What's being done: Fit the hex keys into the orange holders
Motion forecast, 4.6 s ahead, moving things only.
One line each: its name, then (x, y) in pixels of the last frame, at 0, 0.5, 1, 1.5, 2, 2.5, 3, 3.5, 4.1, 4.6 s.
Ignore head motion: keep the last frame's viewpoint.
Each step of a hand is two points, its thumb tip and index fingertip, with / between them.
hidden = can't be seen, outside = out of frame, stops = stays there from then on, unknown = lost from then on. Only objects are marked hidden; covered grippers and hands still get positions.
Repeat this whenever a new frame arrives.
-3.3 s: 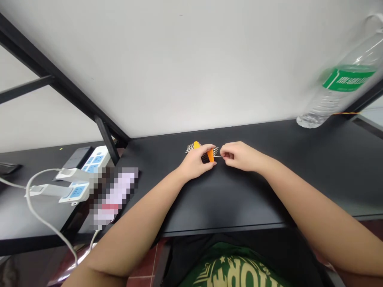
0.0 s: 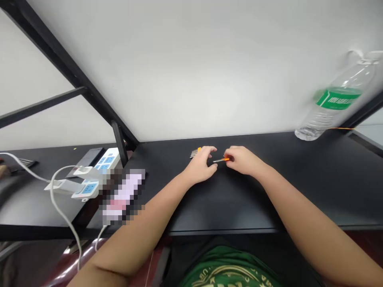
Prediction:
orange hex key holder with keys: (226, 159) (211, 161) (209, 163) (210, 163) (210, 163) (210, 164) (209, 162) (204, 160) (207, 162) (208, 164)
thin silver hex key: hidden (225, 160) (224, 162) (229, 163) (219, 162) (217, 163) hidden hidden hidden hidden
thin silver hex key: hidden hidden hidden (227, 166) hidden hidden hidden (227, 164) (213, 163) (213, 165)
left hand: (214, 164)/(216, 152) (214, 163)/(214, 163) (213, 164)/(212, 164) (211, 165)/(213, 165) (210, 165)/(212, 165) (210, 165)/(212, 165) (209, 165)/(209, 164) (207, 161)/(211, 157) (207, 163)/(213, 161) (207, 166)/(214, 163)
right hand: (226, 161)/(225, 162) (228, 155)/(229, 156) (233, 164)/(231, 165) (237, 169)/(235, 169) (223, 164)/(222, 168) (221, 165)/(219, 170) (215, 166)/(212, 169) (233, 168)/(233, 169) (219, 168)/(219, 171) (218, 168)/(219, 173)

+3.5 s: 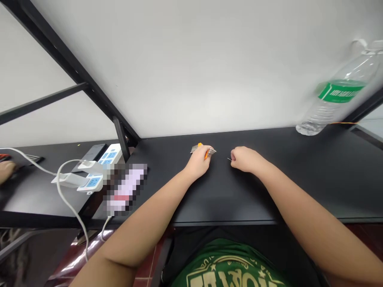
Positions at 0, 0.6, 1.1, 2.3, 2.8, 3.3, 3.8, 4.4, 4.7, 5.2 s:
orange hex key holder with keys: (207, 154) (210, 156) (211, 158) (211, 160) (216, 160) (218, 156) (235, 142) stops
orange hex key holder with keys: (199, 146) (199, 146) (199, 146) (199, 146) (199, 146) (199, 146) (200, 148) (208, 153) (205, 153) (213, 153)
thin silver hex key: (229, 159) (216, 157) (216, 158) hidden hidden hidden hidden hidden hidden hidden
left hand: (210, 156)/(214, 151) (210, 157)/(215, 155) (210, 159)/(216, 157) (212, 161)/(216, 160) (215, 164)/(221, 157) (218, 162)/(219, 147) (203, 152)/(200, 139) (209, 157)/(211, 143) (206, 156)/(207, 143) (214, 157)/(214, 144)
right hand: (235, 162)/(236, 163) (221, 162)/(221, 165) (220, 162)/(221, 166) (217, 163)/(214, 160) (216, 163)/(215, 161) (218, 160)/(217, 157) (232, 146)/(231, 141) (220, 156)/(219, 155) (230, 157)/(229, 155) (222, 154)/(218, 154)

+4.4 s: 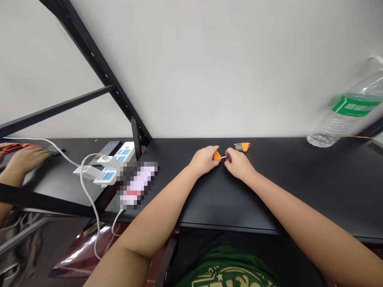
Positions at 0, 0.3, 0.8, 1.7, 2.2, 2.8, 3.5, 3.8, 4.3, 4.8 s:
right hand: (228, 160)/(227, 159) (237, 161)/(236, 160) (230, 159)/(227, 158) (236, 163)/(233, 161) (231, 161)/(228, 159) (231, 157)/(227, 157) (235, 162)/(235, 162) (232, 161)/(230, 160) (240, 157)/(235, 156) (234, 162)/(231, 160)

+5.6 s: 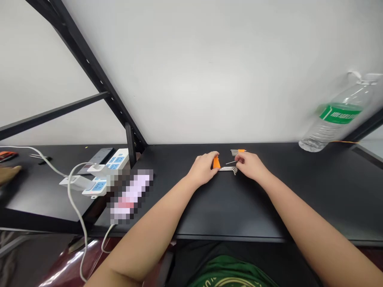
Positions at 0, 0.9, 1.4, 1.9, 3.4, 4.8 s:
orange hex key holder with keys: (216, 163) (222, 164) (218, 163) (224, 165) (212, 162) (213, 163)
large silver hex key: (226, 170) (226, 170) (226, 170) hidden (222, 165) (216, 169)
left hand: (218, 168)/(220, 156) (223, 169)/(226, 156) (220, 169)/(222, 155) (225, 171)/(226, 154) (214, 167)/(218, 154) (212, 168)/(218, 154)
right hand: (239, 164)/(235, 164) (233, 163)/(229, 162) (236, 167)/(235, 167) (230, 162)/(227, 162) (233, 166)/(227, 168) (232, 167)/(229, 169)

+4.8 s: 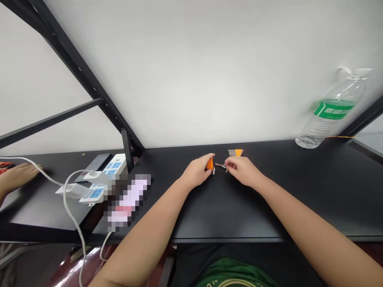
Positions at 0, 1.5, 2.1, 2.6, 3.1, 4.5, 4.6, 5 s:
orange hex key holder with keys: (210, 163) (212, 163) (212, 163) (212, 164) (214, 164) (216, 166) stops
large silver hex key: (214, 170) (215, 171) (215, 171) (216, 171) (217, 171) (220, 173) stops
medium silver hex key: hidden hidden (226, 172) (221, 163) (221, 164) hidden hidden hidden
slim silver hex key: hidden hidden hidden hidden hidden (231, 167) (229, 166) (224, 165)
left hand: (210, 169)/(215, 155) (210, 170)/(216, 156) (211, 169)/(216, 155) (212, 170)/(216, 155) (214, 170)/(218, 156) (216, 172)/(221, 156) stops
right hand: (229, 167)/(227, 169) (226, 167)/(227, 168) (234, 168)/(229, 169) (230, 162)/(225, 164) (224, 165)/(223, 167) (238, 168)/(239, 171) (236, 170)/(236, 171) (230, 168)/(228, 170)

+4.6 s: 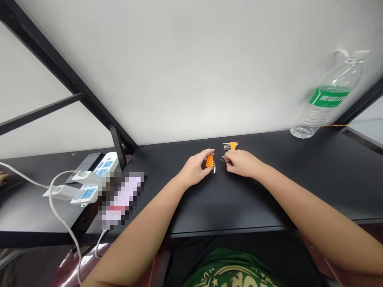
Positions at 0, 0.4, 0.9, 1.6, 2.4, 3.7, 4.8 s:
orange hex key holder with keys: (209, 161) (211, 161) (211, 162) (211, 164) (212, 165) (216, 165) (210, 160)
large silver hex key: (214, 168) (216, 169) (216, 170) (215, 171) (216, 172) (222, 174) (216, 168)
small silver hex key: hidden hidden hidden (226, 159) (218, 160) hidden hidden
left hand: (210, 168)/(215, 151) (211, 168)/(216, 151) (211, 168)/(216, 154) (211, 170)/(216, 152) (212, 170)/(217, 152) (218, 172)/(220, 155) (212, 166)/(214, 154)
right hand: (230, 164)/(230, 165) (224, 162)/(222, 165) (222, 163)/(217, 166) (233, 159)/(231, 162) (224, 161)/(222, 165) (217, 158)/(221, 164) (230, 160)/(230, 163)

